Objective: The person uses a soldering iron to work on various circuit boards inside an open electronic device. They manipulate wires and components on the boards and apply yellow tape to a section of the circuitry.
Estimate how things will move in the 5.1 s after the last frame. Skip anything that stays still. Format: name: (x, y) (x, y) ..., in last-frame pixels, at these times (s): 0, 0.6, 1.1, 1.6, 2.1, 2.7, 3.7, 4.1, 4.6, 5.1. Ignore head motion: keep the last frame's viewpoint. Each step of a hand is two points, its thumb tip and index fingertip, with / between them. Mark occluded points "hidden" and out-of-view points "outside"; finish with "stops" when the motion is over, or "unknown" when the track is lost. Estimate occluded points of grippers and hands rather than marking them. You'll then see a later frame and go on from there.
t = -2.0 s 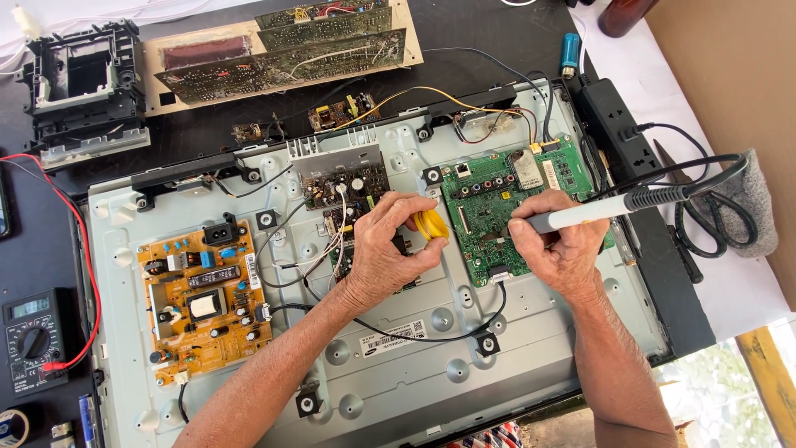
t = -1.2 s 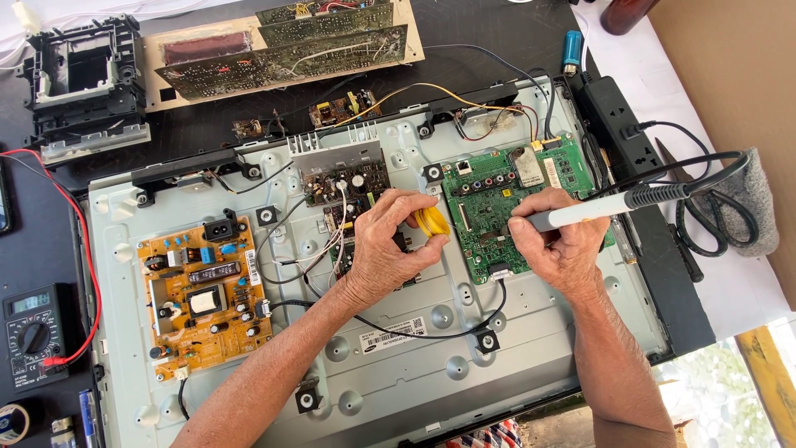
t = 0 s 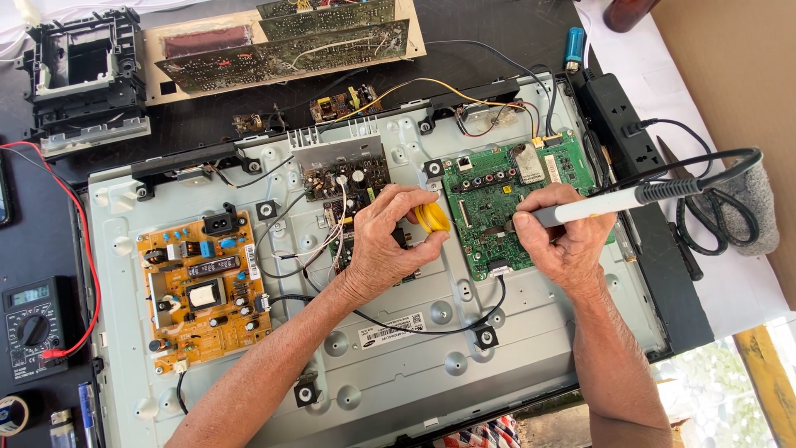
yellow spool of solder wire: (432, 218) (451, 218) (447, 217) (451, 220) (451, 221) (452, 222) (449, 222) (450, 221) (453, 224) (455, 225)
left hand: (443, 228)/(435, 197) (462, 229)/(457, 197) (457, 228)/(455, 195) (460, 230)/(459, 198) (460, 230)/(460, 197) (459, 230)/(460, 199) (458, 230)/(458, 199) (457, 230)/(458, 197) (460, 231)/(462, 198) (467, 232)/(467, 199)

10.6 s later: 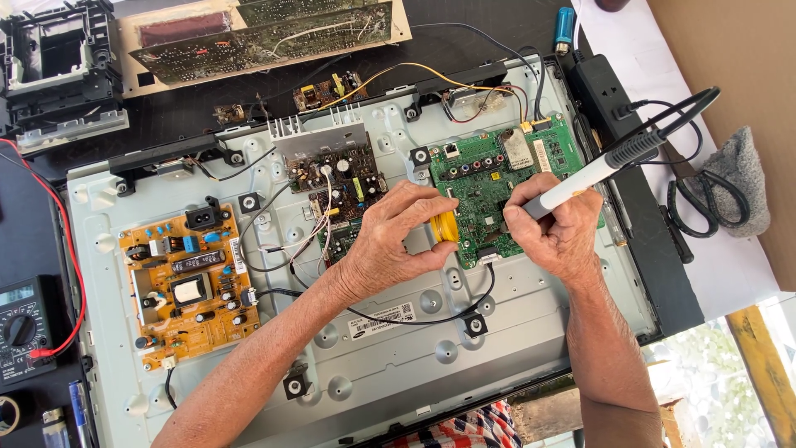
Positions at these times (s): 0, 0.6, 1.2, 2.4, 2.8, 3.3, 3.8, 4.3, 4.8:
left hand: (456, 236)/(459, 201) (453, 236)/(458, 201) (446, 243)/(452, 207) (446, 245)/(452, 210) (443, 246)/(448, 211) stops
right hand: (507, 202)/(513, 210) (508, 204)/(513, 213) (500, 211)/(505, 220) (497, 213)/(500, 220) stops

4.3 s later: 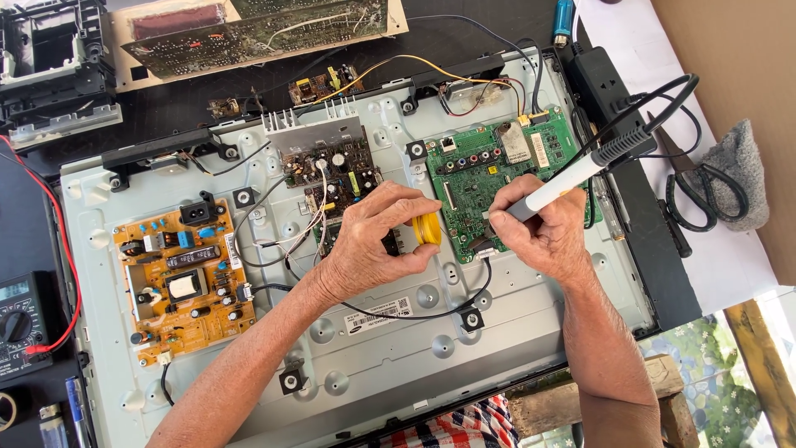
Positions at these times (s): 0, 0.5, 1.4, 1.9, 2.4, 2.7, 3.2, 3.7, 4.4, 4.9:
white and grey soldering iron: (557, 187) (553, 189) (553, 189) (555, 188) (679, 183) (753, 183) outside (779, 177) (748, 123) (742, 143)
yellow spool of solder wire: (427, 228) (425, 229) (426, 231) (426, 231) (448, 205) (480, 190) (497, 183) (530, 151) (518, 118) (517, 121)
left hand: (437, 239)/(442, 204) (436, 241)/(439, 206) (438, 242)/(440, 206) (437, 242)/(440, 206) (458, 216)/(461, 180) (490, 206)/(495, 166) (505, 202)/(515, 163) (539, 168)/(547, 127) (527, 134)/(528, 96) (524, 135)/(536, 104)
right hand: (493, 206)/(496, 214) (491, 207)/(494, 215) (490, 209)/(493, 217) (491, 209)/(493, 216) (603, 189)/(596, 186) (756, 198)/(716, 167) outside (740, 150)/(738, 136) (698, 102)/(695, 97) (692, 104)/(700, 97)

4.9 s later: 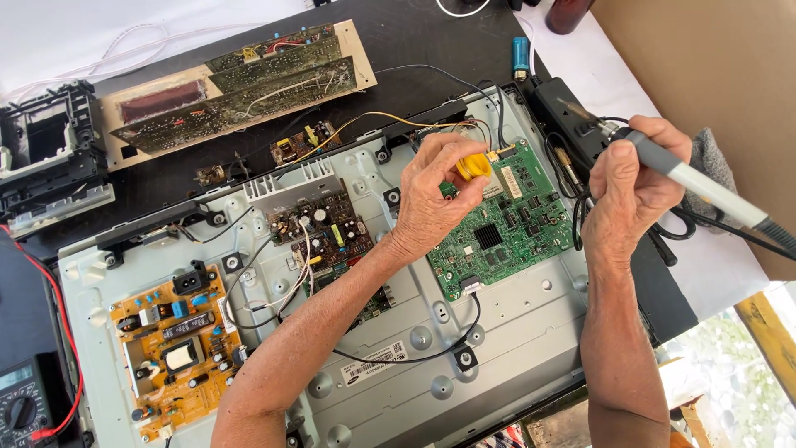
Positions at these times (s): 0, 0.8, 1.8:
white and grey soldering iron: (675, 171) (639, 150) (629, 149)
yellow spool of solder wire: (473, 165) (489, 170) (493, 172)
left hand: (482, 176)/(487, 150) (502, 177)/(499, 155) (503, 181)/(503, 160)
right hand: (624, 139)/(633, 131) (580, 137)/(586, 141) (573, 137)/(582, 140)

